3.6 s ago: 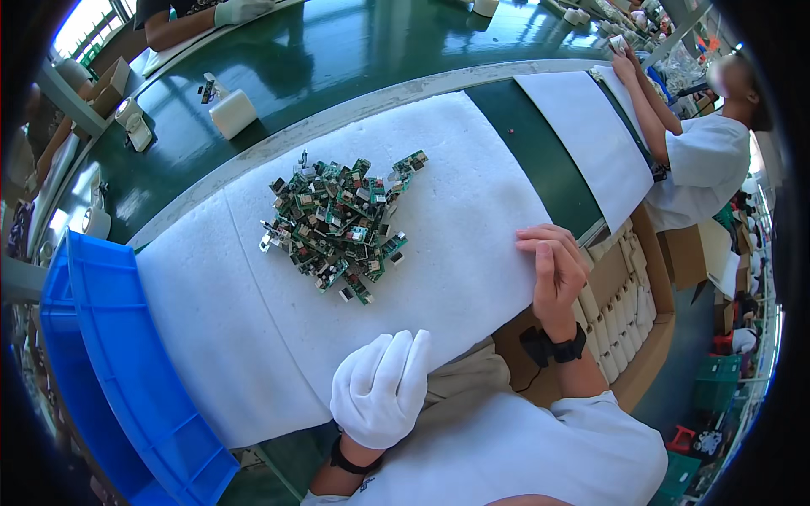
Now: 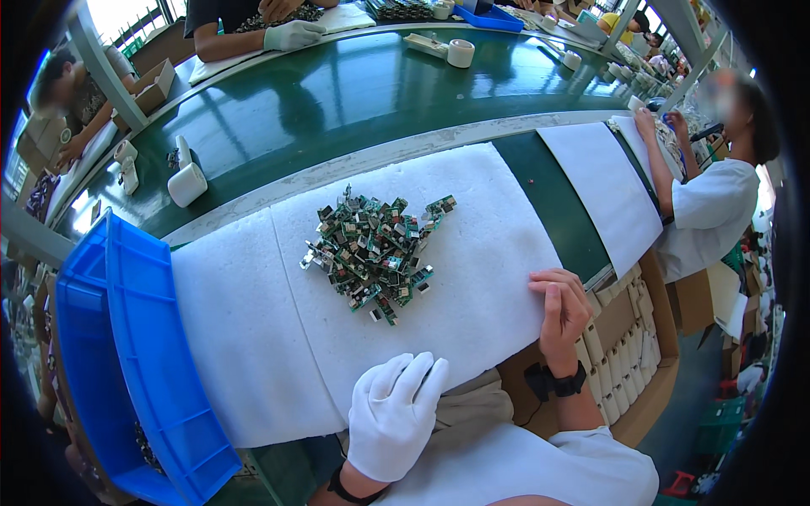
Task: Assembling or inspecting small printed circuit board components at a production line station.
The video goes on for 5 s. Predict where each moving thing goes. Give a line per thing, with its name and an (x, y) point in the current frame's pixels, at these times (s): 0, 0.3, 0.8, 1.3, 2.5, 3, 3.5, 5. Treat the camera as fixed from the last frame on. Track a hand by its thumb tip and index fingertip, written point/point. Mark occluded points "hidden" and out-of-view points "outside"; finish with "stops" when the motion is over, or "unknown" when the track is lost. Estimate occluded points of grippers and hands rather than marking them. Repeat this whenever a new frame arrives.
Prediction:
white handheld fan housing: (449, 52) (449, 52) (449, 52) (531, 95) (525, 364) (531, 337) (533, 332) (522, 177)
left hand: (419, 392)/(441, 368) (419, 395)/(446, 370) (437, 396)/(462, 371) (458, 424)/(478, 400) (451, 414)/(471, 395) (499, 397)/(513, 377) (502, 405)/(516, 389) (464, 243)/(457, 200)

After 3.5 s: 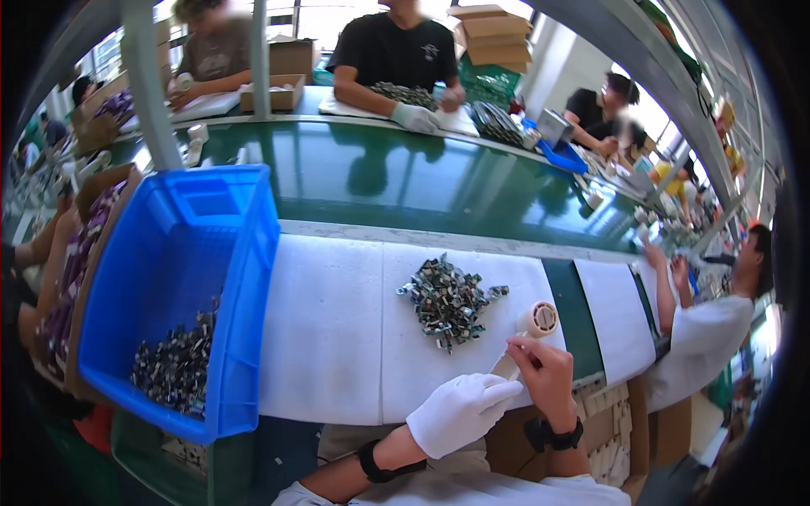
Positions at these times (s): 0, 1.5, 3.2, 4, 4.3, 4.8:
white handheld fan housing: (534, 331) (526, 175) (415, 266) (518, 233) (530, 231) (507, 236)
small green circuit board: hidden (468, 223) (512, 237) (493, 226) stops
left hand: (502, 405)/(517, 388) (465, 242)/(459, 199) (487, 267)/(494, 223) (480, 250)/(482, 207) (486, 251)/(488, 209) (473, 250)/(480, 213)
right hand: (510, 351)/(513, 340) (502, 224)/(490, 211) (517, 242)/(523, 227) (532, 253)/(515, 241) (527, 242)/(521, 227) (517, 232)/(508, 222)

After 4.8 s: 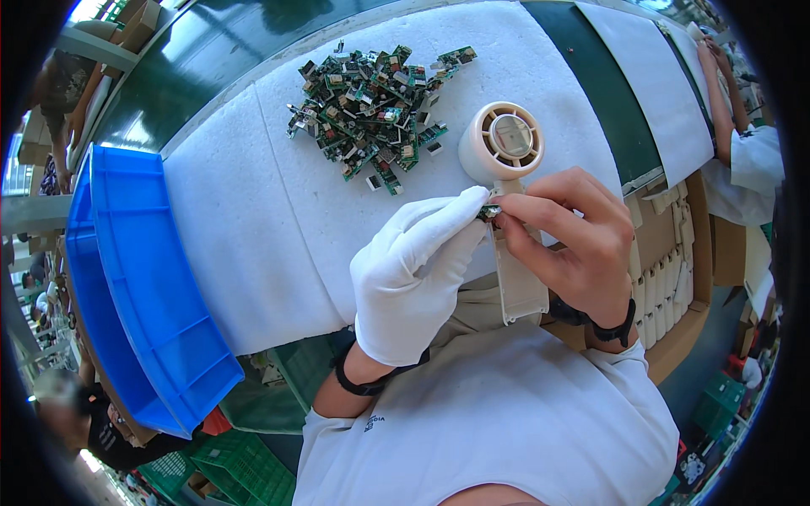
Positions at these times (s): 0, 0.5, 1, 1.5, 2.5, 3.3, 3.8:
white handheld fan housing: (509, 181) (510, 181) (516, 175) (531, 189) (497, 177) outside outside
left hand: (466, 231)/(475, 193) (468, 229)/(471, 189) (465, 228)/(468, 190) (467, 239)/(478, 208) (461, 253)/(479, 212) (488, 231)/(479, 194) (485, 255)/(486, 220)
right hand: (511, 215)/(503, 202) (513, 216)/(511, 202) (509, 217)/(498, 201) (516, 222)/(506, 206) (499, 224)/(497, 192) outside (525, 184)/(510, 167)

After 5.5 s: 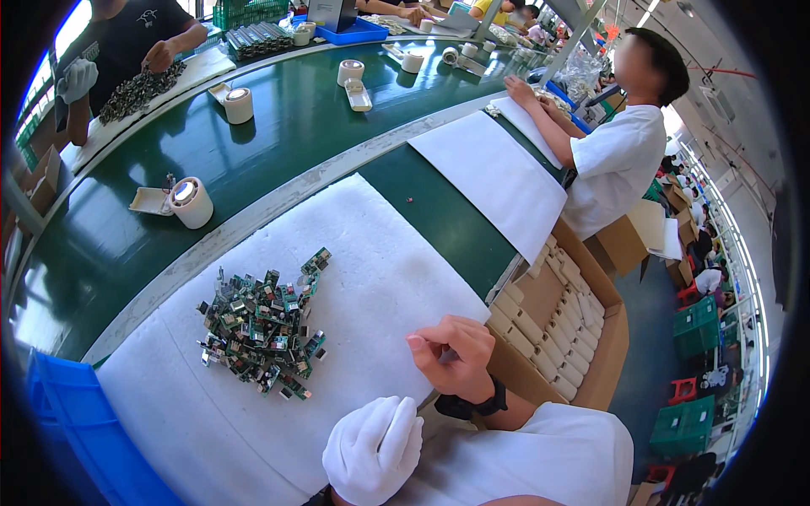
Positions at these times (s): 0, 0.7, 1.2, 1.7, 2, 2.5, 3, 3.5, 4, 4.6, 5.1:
white handheld fan housing: (235, 102) (235, 102) (235, 102) (235, 102) (235, 102) (235, 102) (235, 102) (235, 102) (235, 102) (235, 102) (122, 172)
left hand: (412, 417)/(411, 401) (409, 416)/(411, 402) (409, 415)/(413, 399) (406, 409)/(412, 395) (405, 408)/(412, 395) (408, 409)/(412, 396) (411, 409)/(415, 394) (416, 406)/(416, 389) (396, 398)/(388, 381) (322, 386)/(310, 382) (310, 374)/(292, 364)
right hand: (411, 336)/(417, 340) (410, 337)/(418, 342) (415, 333)/(423, 340) (413, 333)/(423, 340) (412, 331)/(422, 337) (413, 332)/(422, 339) (414, 330)/(424, 336) (420, 326)/(427, 332) (413, 322)/(422, 325) (276, 148)/(297, 151) (138, 170)/(142, 127)

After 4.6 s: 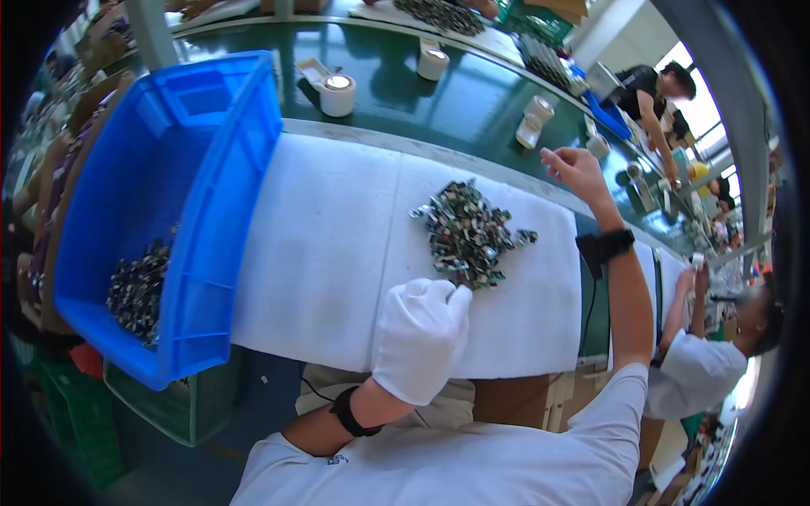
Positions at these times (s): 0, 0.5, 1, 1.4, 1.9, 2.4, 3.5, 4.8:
white handheld fan housing: (433, 61) (429, 64) (417, 76) (527, 307) (522, 321) (496, 306) (519, 332) (525, 330)
small green circuit board: hidden hidden hidden hidden hidden (465, 323) (495, 341) (500, 344)
left hand: (459, 309)/(462, 298) (461, 294)/(465, 276) (462, 311)/(479, 294) (442, 310)/(463, 286) (455, 319)/(481, 303) (458, 328)/(466, 297) (479, 351)/(498, 325) (484, 351)/(504, 330)
right hand: (540, 151)/(545, 165) (418, 65)/(439, 42) (428, 97)/(429, 63) (569, 315)/(551, 277) (510, 357)/(512, 326) (495, 338)/(499, 326) (504, 355)/(505, 350) (498, 353)/(505, 341)

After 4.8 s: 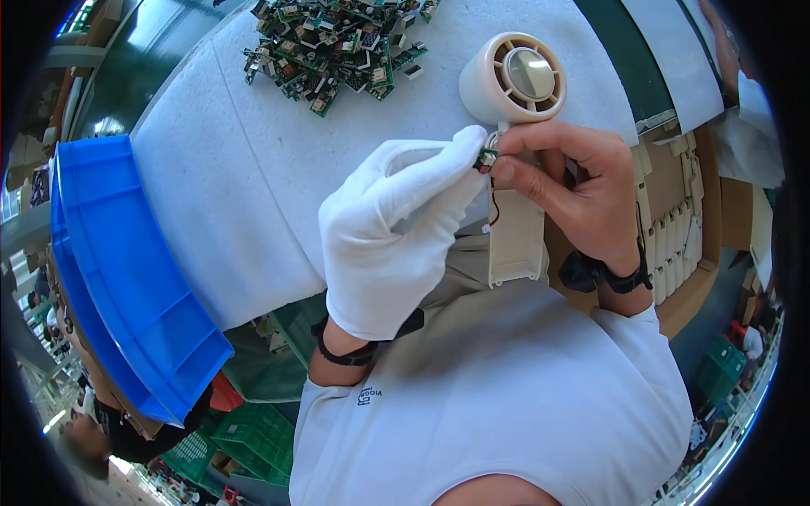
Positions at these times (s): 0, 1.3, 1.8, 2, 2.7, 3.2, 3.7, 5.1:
white handheld fan housing: (513, 120) (514, 126) (512, 131) (511, 126) hidden outside stops
white handheld fan housing: outside outside outside outside outside outside (128, 45) (513, 76)
small green circuit board: hidden hidden hidden hidden hidden hidden (343, 129) (366, 138)
left hand: (467, 184)/(475, 137) (470, 186)/(482, 143) (461, 203)/(480, 150) (467, 202)/(481, 151) (344, 115)/(321, 80) (364, 153)/(348, 111) (368, 143)/(350, 117) (352, 154)/(336, 117)
right hand: (496, 173)/(496, 149) (516, 172)/(540, 168) (495, 188)/(539, 187) (500, 186)/(531, 177) outside outside (165, 27)/(161, 10) (505, 138)/(483, 93)

